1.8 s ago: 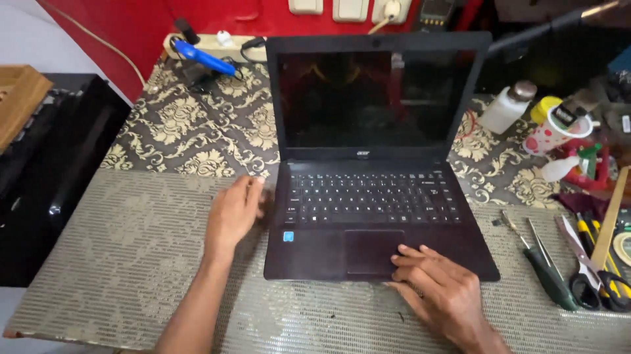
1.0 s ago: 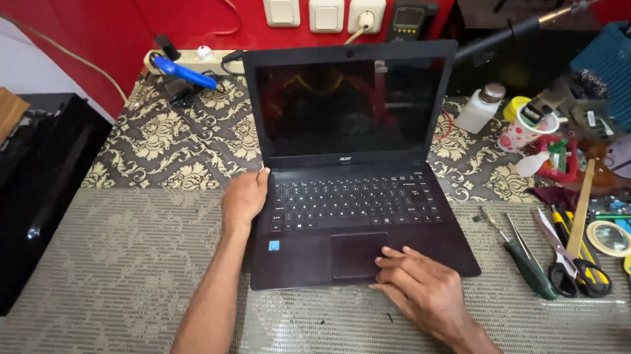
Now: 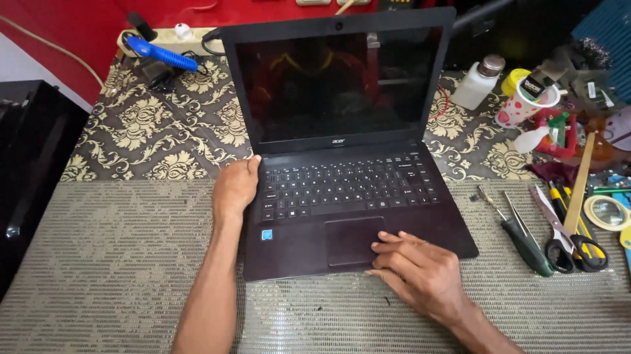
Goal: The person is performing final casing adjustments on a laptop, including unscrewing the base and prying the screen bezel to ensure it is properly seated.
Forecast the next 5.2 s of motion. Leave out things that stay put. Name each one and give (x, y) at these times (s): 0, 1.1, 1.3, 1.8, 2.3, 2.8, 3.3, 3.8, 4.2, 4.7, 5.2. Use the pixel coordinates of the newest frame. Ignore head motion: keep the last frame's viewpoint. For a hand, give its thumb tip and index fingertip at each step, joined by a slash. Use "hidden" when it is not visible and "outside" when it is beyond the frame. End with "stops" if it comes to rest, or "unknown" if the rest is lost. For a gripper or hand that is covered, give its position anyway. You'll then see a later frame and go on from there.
left hand: (254, 155)/(253, 181) (285, 166)/(284, 164) (292, 170)/(294, 158) (291, 171)/(293, 160) (289, 173)/(291, 162) (290, 173)/(293, 161) (291, 172)/(293, 159) (291, 170)/(295, 160) (230, 167)/(239, 159) (258, 164)/(256, 165) (260, 164)/(256, 168)
right hand: (366, 272)/(376, 266) (435, 181)/(436, 176) (427, 148)/(428, 150) (425, 150)/(424, 148) (424, 151)/(423, 147) (446, 194)/(445, 188) (444, 219)/(445, 209) (441, 219)/(446, 214) (443, 191)/(433, 177) (304, 186)/(281, 171) (300, 176)/(278, 173)

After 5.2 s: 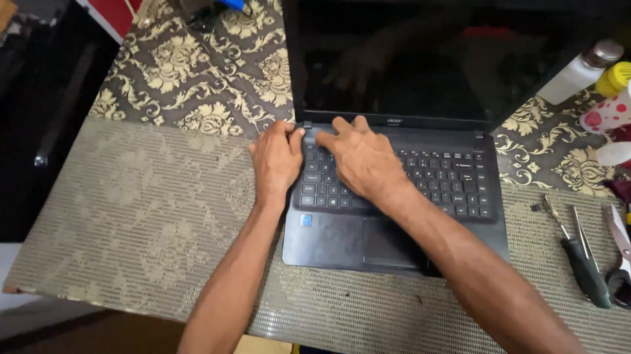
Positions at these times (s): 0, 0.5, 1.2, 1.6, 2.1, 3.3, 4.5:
left hand: (302, 131)/(296, 135) (276, 180)/(283, 176) (303, 231)/(287, 218) (289, 231)/(281, 215) (294, 259)/(282, 257) (275, 257)/(282, 240) (289, 253)/(283, 244)
right hand: (347, 153)/(322, 145) (337, 163)/(326, 152) (298, 217)/(284, 201) (294, 220)/(286, 205) (290, 248)/(279, 241) (476, 225)/(484, 203) (485, 240)/(506, 212)

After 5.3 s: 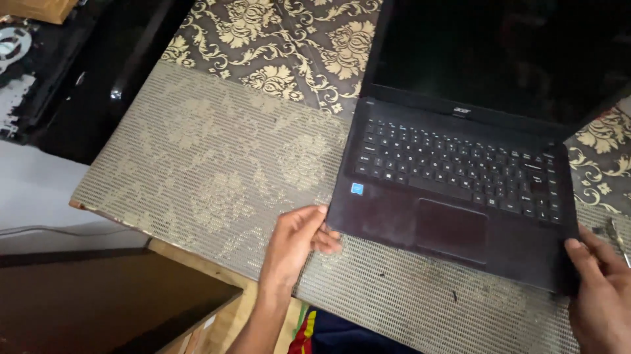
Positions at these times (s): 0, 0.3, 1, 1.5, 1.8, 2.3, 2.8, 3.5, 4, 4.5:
black Acer laptop: (461, 128) (462, 126) (463, 126) (442, 122) (421, 117) (451, 124) (459, 122) (473, 132) (448, 192) (437, 190)
left hand: (319, 205)/(332, 215) (322, 207)/(336, 203) (332, 207)/(342, 209) (304, 228)/(297, 198) (283, 191)/(284, 186) (332, 183)/(334, 190) (311, 131)/(321, 152) outside (312, 239)/(337, 217) (344, 211)/(330, 172)
right hand: (571, 242)/(576, 223) (570, 243)/(570, 222) (561, 243)/(566, 224) (565, 242)/(568, 223) (575, 243)/(572, 222) (560, 242)/(563, 222) (566, 248)/(572, 231) (522, 292)/(556, 258) (609, 267)/(600, 241) (553, 267)/(568, 253)

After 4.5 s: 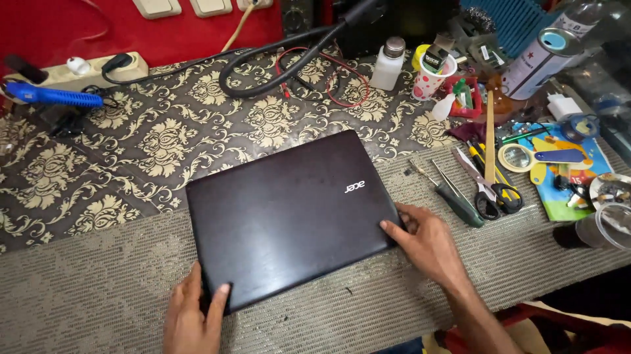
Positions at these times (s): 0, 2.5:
black Acer laptop: (291, 218) outside
left hand: (221, 290)/(195, 263) outside

